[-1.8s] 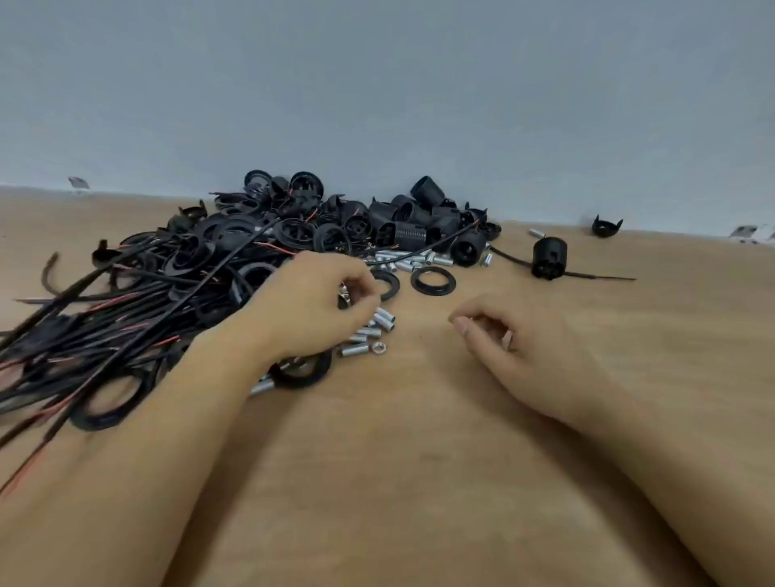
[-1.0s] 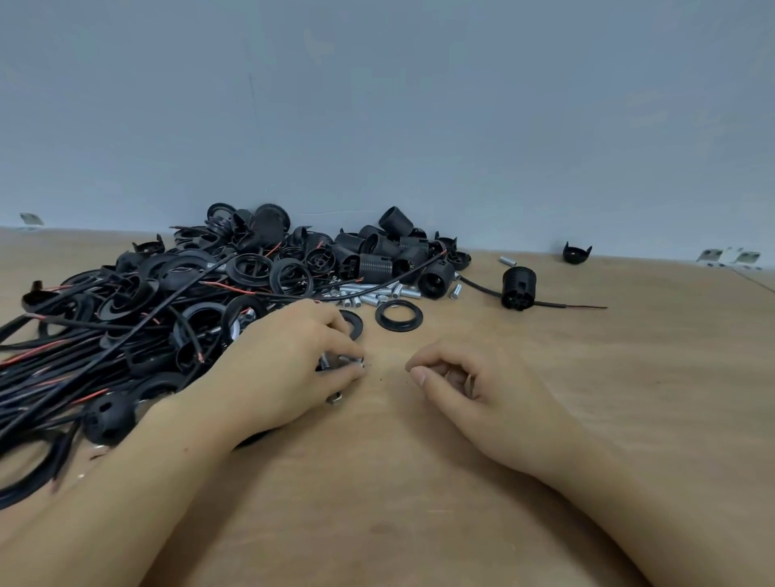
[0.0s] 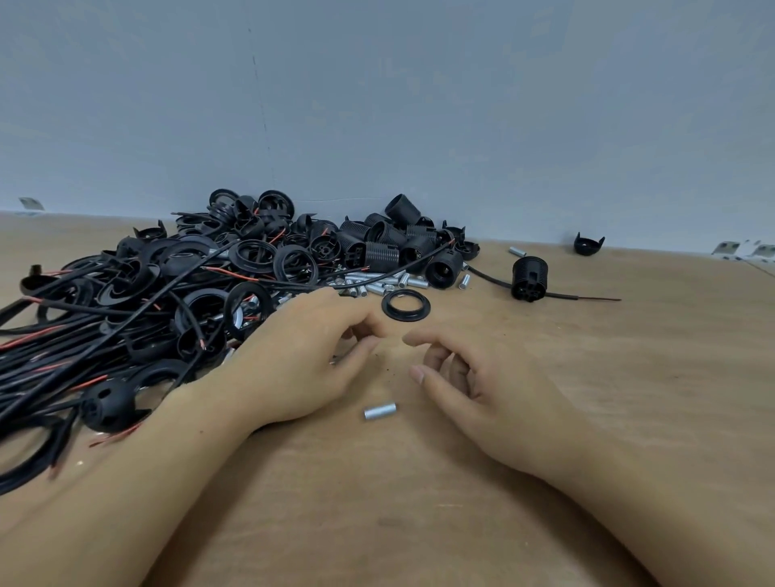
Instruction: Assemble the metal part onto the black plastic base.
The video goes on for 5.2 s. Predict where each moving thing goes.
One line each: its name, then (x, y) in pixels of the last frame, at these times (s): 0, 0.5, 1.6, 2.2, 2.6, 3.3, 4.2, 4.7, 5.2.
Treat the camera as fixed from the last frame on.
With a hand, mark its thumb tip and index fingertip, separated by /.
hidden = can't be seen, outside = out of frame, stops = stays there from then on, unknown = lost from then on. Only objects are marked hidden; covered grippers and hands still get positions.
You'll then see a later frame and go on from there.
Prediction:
silver threaded metal tube: (380, 411) (428, 456) (444, 318) (441, 329) (428, 331) (444, 325) (440, 328) (439, 329) (447, 323)
silver hex nut: (339, 385) (339, 385) hidden (426, 331) (419, 331) (434, 325) hidden hidden hidden
left hand: (376, 345)/(385, 343) (358, 340)/(365, 339) (428, 338)/(431, 317) (420, 327)/(436, 325) (417, 321)/(435, 324) (394, 362)/(426, 297) (433, 328)/(428, 293) (432, 325)/(435, 314) (428, 332)/(433, 318)
right hand: (412, 369)/(398, 343) (417, 344)/(416, 348) (456, 315)/(456, 320) (442, 337)/(446, 332) (445, 327)/(456, 342) (451, 321)/(451, 330) (444, 327)/(443, 337) (442, 330)/(443, 342) (442, 330)/(440, 336)

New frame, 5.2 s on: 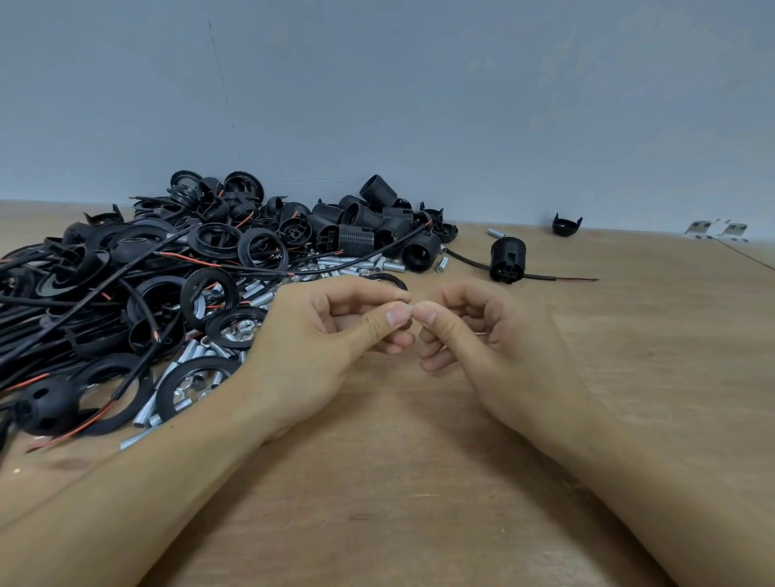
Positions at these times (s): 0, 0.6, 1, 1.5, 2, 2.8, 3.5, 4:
silver threaded metal tube: (420, 305) (430, 296) (426, 307) (413, 298) (414, 312) (412, 310) (421, 321) (435, 317)
silver hex nut: hidden (420, 291) (414, 305) (406, 296) (395, 310) (400, 308) (409, 321) (424, 314)
left hand: (401, 315)/(407, 301) (416, 312)/(424, 280) (422, 324)/(427, 316) (420, 314)/(422, 286) (415, 318)/(416, 303) (424, 322)/(408, 307) (423, 335)/(416, 308) (442, 328)/(426, 296)
right hand: (415, 313)/(414, 320) (432, 275)/(456, 339) (432, 282)/(469, 345) (421, 294)/(413, 342) (460, 265)/(420, 340) (422, 320)/(421, 332) (421, 296)/(442, 349) (420, 294)/(456, 350)

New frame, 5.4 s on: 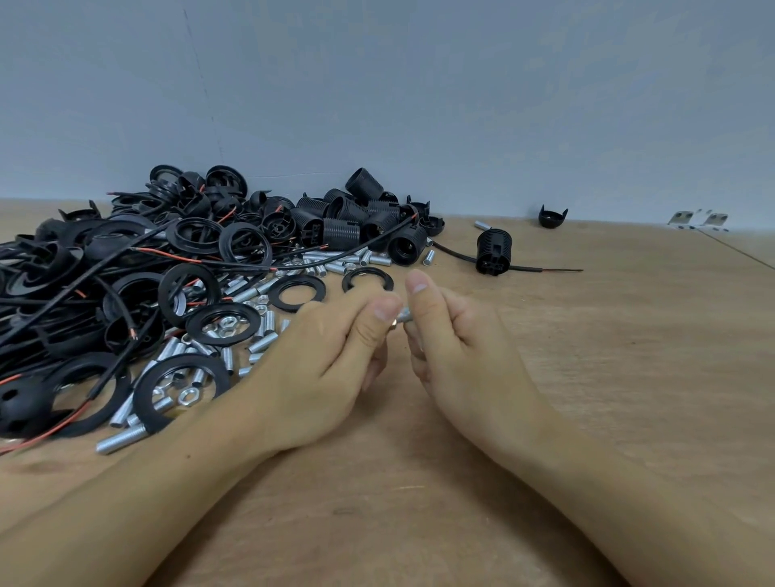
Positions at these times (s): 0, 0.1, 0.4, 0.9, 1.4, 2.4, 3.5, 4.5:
silver threaded metal tube: (404, 315) (397, 319) (399, 315) (404, 308) (393, 316) (413, 289) (405, 299) (379, 318)
silver hex nut: (395, 321) (386, 321) (385, 320) (383, 319) (381, 318) (365, 301) hidden hidden
left hand: (391, 292)/(383, 348) (383, 283)/(375, 346) (388, 291)/(377, 353) (392, 287)/(369, 366) (385, 278)/(374, 372) (367, 267)/(368, 333) (274, 280)/(265, 265) (269, 296)/(276, 300)
right hand: (405, 274)/(425, 350) (403, 277)/(423, 346) (403, 277)/(423, 347) (408, 271)/(429, 340) (402, 278)/(418, 345) (401, 295)/(402, 294) (392, 303)/(395, 307) (370, 324)/(370, 320)

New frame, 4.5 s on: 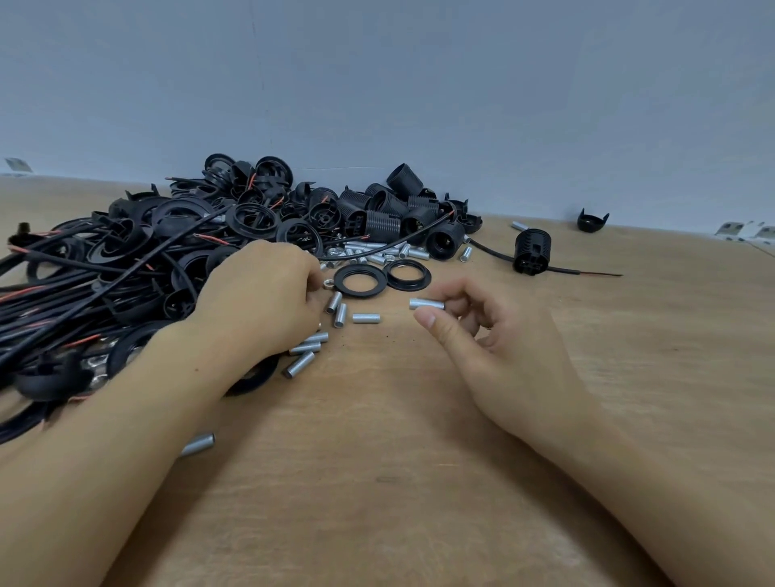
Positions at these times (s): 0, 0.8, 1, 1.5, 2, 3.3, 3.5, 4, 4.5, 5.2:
silver threaded metal tube: (426, 305) (446, 283) (448, 280) (446, 288) (446, 285) (455, 287) (453, 288) (452, 286) (442, 286) (465, 281)
silver hex nut: hidden (432, 274) (434, 277) (432, 286) (431, 283) (442, 286) (440, 287) (438, 284) (436, 283) (458, 279)
left hand: (316, 280)/(321, 285) (424, 282)/(433, 263) (428, 276)/(435, 262) (426, 281)/(442, 277) (426, 273)/(443, 278) (433, 287)/(442, 272) (433, 288)/(439, 269) (432, 288)/(444, 273) (438, 301)/(440, 270) (391, 312)/(423, 231)
right hand: (417, 310)/(418, 306) (446, 291)/(434, 281) (448, 289)/(442, 275) (446, 288)/(439, 278) (446, 289)/(437, 278) (450, 295)/(447, 278) (447, 295)/(444, 278) (451, 293)/(443, 276) (447, 288)/(440, 292) (475, 265)/(462, 302)

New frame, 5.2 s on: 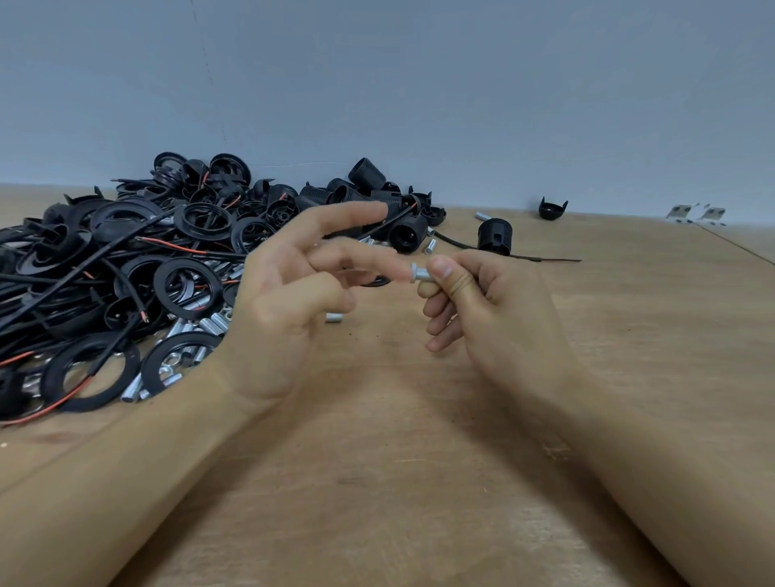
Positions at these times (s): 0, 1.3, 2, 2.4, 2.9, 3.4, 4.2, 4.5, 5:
silver threaded metal tube: (423, 274) (420, 282) (416, 284) (424, 265) (412, 282) (411, 284) (406, 274) (409, 279) (432, 288)
silver hex nut: (414, 272) (422, 282) (419, 284) (423, 265) (416, 282) (412, 284) (404, 274) (413, 279) (433, 288)
black plastic base cap with prongs: hidden hidden hidden (386, 272) (394, 278) (390, 287) (381, 279) (389, 284) (407, 289)
left hand: (347, 309)/(377, 225) (263, 276)/(251, 268) (290, 210)/(298, 186) (378, 274)/(384, 256) (387, 283)/(391, 253) (385, 255)/(405, 283) (377, 240)/(403, 281) (383, 268)/(397, 268) (412, 305)/(402, 263)
right hand: (432, 257)/(420, 295) (433, 258)/(421, 300) (426, 264)/(417, 304) (426, 274)/(427, 260) (417, 285)/(412, 287) (419, 281)/(410, 264) (412, 276)/(407, 263) (417, 275)/(418, 278) (435, 248)/(460, 316)

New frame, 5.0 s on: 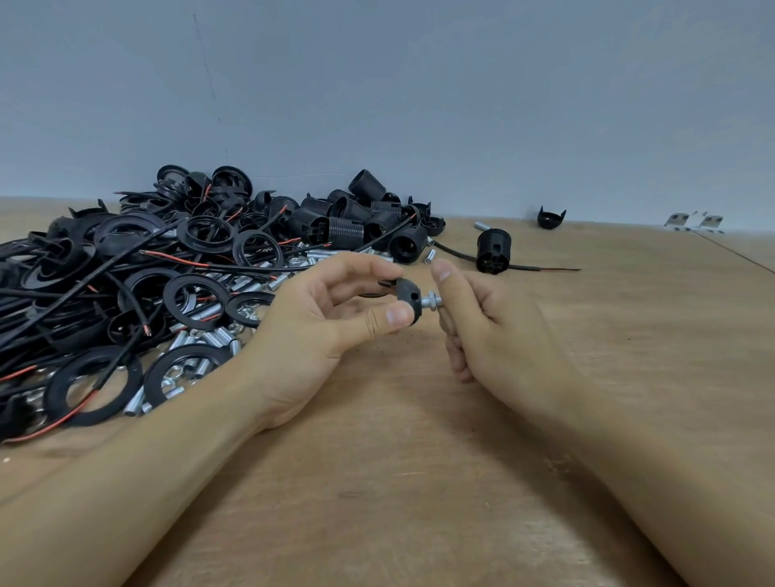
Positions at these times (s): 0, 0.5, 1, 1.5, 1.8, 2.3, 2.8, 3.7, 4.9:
silver threaded metal tube: (431, 300) (422, 297) (431, 293) (432, 297) (434, 298) (427, 299) (431, 307) hidden (407, 266)
black plastic base cap with prongs: (407, 301) (404, 295) (406, 290) (409, 294) (410, 295) (409, 295) (413, 303) hidden (386, 281)
black cable with red wire tip: (291, 269) (291, 269) (291, 269) (291, 269) (291, 269) (291, 269) (291, 269) (306, 265) (657, 219)
left hand: (411, 317)/(402, 276) (405, 320)/(400, 270) (406, 312)/(400, 264) (407, 315)/(401, 269) (407, 316)/(404, 268) (408, 316)/(402, 272) (418, 330)/(405, 283) (288, 268)/(302, 259) (415, 289)/(412, 245)
right hand: (434, 261)/(460, 327) (423, 277)/(430, 315) (446, 245)/(437, 337) (432, 259)/(444, 333) (437, 254)/(449, 342) (428, 269)/(441, 325) (432, 272)/(456, 334) (416, 275)/(407, 321) (684, 174)/(615, 209)

